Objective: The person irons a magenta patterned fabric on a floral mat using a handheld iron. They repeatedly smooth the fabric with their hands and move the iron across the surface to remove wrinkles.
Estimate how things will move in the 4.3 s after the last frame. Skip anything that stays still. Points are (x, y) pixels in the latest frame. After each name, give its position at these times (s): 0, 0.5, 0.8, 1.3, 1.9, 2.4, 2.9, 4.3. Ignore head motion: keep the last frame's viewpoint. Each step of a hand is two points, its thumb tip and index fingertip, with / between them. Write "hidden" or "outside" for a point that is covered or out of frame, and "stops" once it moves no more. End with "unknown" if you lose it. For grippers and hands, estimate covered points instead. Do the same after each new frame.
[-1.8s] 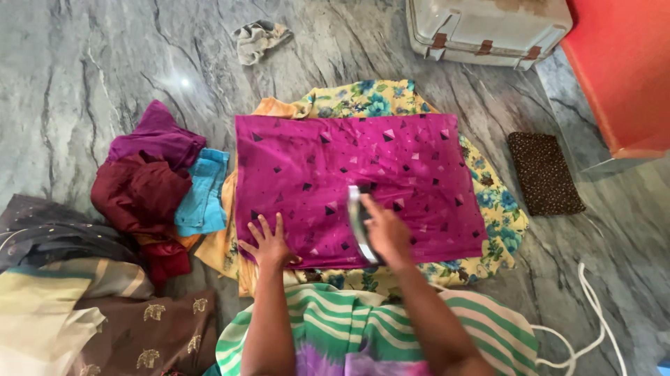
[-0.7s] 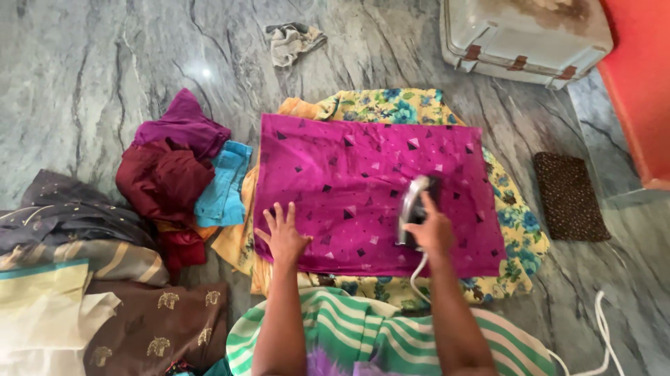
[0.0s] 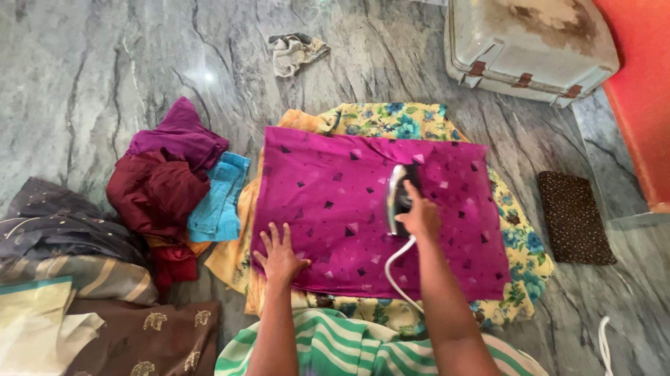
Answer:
black and silver corded iron: (403, 201) (284, 202) (324, 172) (325, 163) (331, 171) (438, 178) (390, 207) (452, 256)
left hand: (310, 263)/(285, 223) (304, 258)/(280, 225) (305, 258)/(279, 227) (305, 258)/(279, 227) (306, 257)/(280, 226) (306, 258)/(282, 230) (337, 258)/(319, 222) (343, 279)/(327, 224)
right hand: (396, 218)/(407, 180) (298, 226)/(280, 194) (329, 192)/(323, 158) (318, 181)/(328, 144) (333, 193)/(330, 155) (434, 198)/(444, 164) (394, 234)/(392, 198) (451, 284)/(454, 249)

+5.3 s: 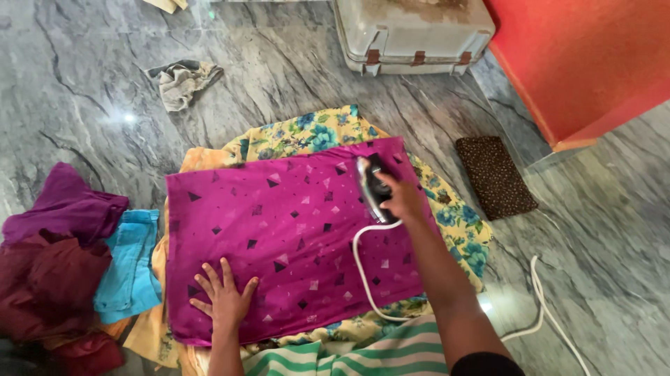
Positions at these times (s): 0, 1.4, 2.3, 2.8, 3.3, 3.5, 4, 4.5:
black and silver corded iron: (378, 189) (423, 186) (364, 169) (359, 168) (211, 225) (247, 214) (315, 203) (303, 197)
magenta patterned fabric: (293, 238) (293, 238) (293, 238) (293, 238) (293, 238) (293, 238) (293, 238) (321, 230)
left hand: (257, 279)/(222, 258) (259, 281)/(220, 262) (258, 283)/(219, 265) (255, 283)/(218, 265) (239, 287)/(199, 269) (240, 286)/(198, 270) (232, 278)/(201, 270) (164, 199)/(159, 207)
right hand: (379, 207)/(376, 171) (415, 199)/(423, 171) (365, 187)/(365, 154) (358, 184)/(355, 152) (226, 245)/(203, 213) (252, 236)/(240, 201) (313, 218)/(316, 188) (301, 214)/(301, 186)

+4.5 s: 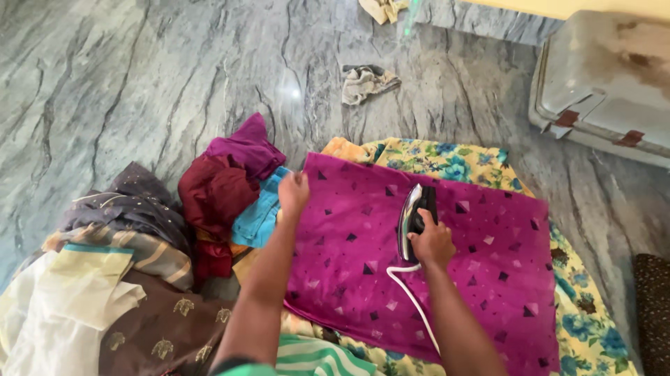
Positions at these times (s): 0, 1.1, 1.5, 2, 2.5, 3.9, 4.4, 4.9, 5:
black and silver corded iron: (418, 221) (416, 221) (414, 219) (419, 222) (406, 215) (328, 270) (503, 313) (446, 270) (453, 273)
magenta patterned fabric: (421, 261) (417, 263) (413, 256) (413, 256) (413, 256) (413, 256) (415, 248) (406, 243) (406, 243)
left hand: (307, 173)/(301, 177) (307, 156)/(307, 147) (328, 209)/(325, 184) (320, 294)/(304, 266) (322, 279)/(303, 247) (308, 249)/(292, 242) (307, 263)/(300, 261) (386, 314)/(395, 279) (391, 310)/(397, 292)
right hand: (408, 236)/(421, 211) (407, 235)/(418, 210) (406, 234)/(418, 209) (410, 236)/(421, 210) (392, 222)/(395, 202) (326, 294)/(319, 262) (476, 333)/(507, 302) (431, 287)/(460, 252) (446, 289)/(484, 265)

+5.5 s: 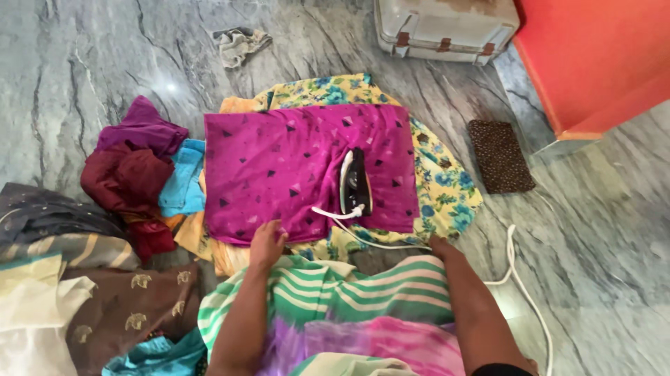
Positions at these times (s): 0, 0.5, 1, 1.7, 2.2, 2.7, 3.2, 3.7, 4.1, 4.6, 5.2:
black and silver corded iron: (355, 183) (355, 183) (355, 183) (415, 200) (302, 212) (354, 210) (398, 214) stops
magenta patterned fabric: (309, 172) (309, 172) (309, 172) (309, 172) (309, 172) (309, 172) (322, 185) stops
left hand: (286, 236)/(280, 223) (278, 267)/(265, 237) (261, 237)/(249, 221) (248, 248)/(226, 227) (257, 245)/(236, 220) (260, 251)/(226, 231) (211, 255)/(212, 239) (212, 233)/(204, 230) (201, 232)/(192, 231) (206, 231)/(198, 234) (194, 256)/(197, 253)
right hand: (428, 264)/(432, 249) (507, 311)/(513, 308) (423, 213)/(434, 192) (409, 219)/(415, 192) (306, 229)/(295, 207) (352, 229)/(355, 202) (387, 229)/(401, 203) (383, 232)/(395, 205) stops

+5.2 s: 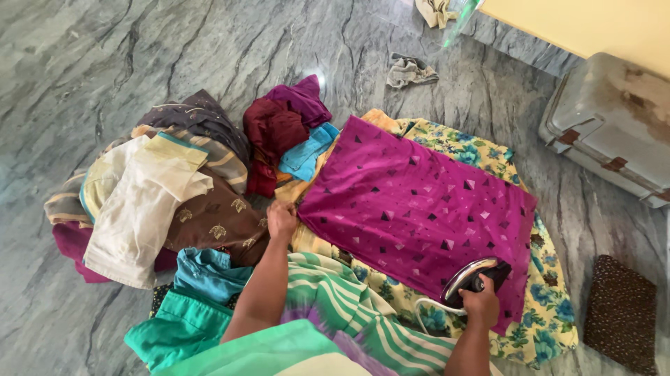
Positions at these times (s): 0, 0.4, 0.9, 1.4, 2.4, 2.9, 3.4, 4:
black and silver corded iron: (474, 283) (444, 248) (333, 214) (458, 274) (396, 195) (519, 268) (401, 237) (516, 286)
left hand: (291, 213)/(295, 211) (312, 220)/(309, 213) (307, 220)/(306, 214) (353, 236)/(355, 228) (358, 239)/(339, 194) (359, 241)/(341, 197) (379, 263)/(372, 215) (387, 261)/(376, 217)
right hand: (460, 290)/(482, 276) (432, 266)/(447, 244) (333, 232)/(329, 208) (443, 283)/(467, 264) (397, 213)/(398, 186) (505, 281)/(530, 259) (403, 259)/(403, 233) (502, 301)/(524, 283)

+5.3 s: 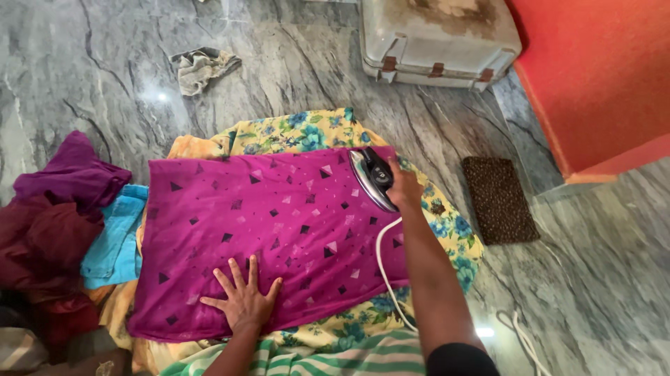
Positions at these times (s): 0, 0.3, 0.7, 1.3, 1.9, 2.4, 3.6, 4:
black and silver corded iron: (375, 179) (388, 243) (391, 202) (360, 181) (342, 184) (350, 183) stops
magenta patterned fabric: (272, 240) (272, 240) (272, 240) (272, 240) (272, 240) (272, 240) (303, 238) (299, 238)
left hand: (280, 282)/(251, 256) (280, 279)/(249, 254) (280, 281)/(250, 255) (281, 281)/(250, 255) (282, 280)/(252, 255) (191, 237)/(166, 215) (161, 176)/(165, 159) (145, 171)/(136, 160)
right hand: (391, 193)/(390, 155) (392, 261)/(385, 233) (389, 219)/(391, 191) (353, 185)/(355, 165) (339, 199)/(343, 172) (348, 198)/(353, 170) stops

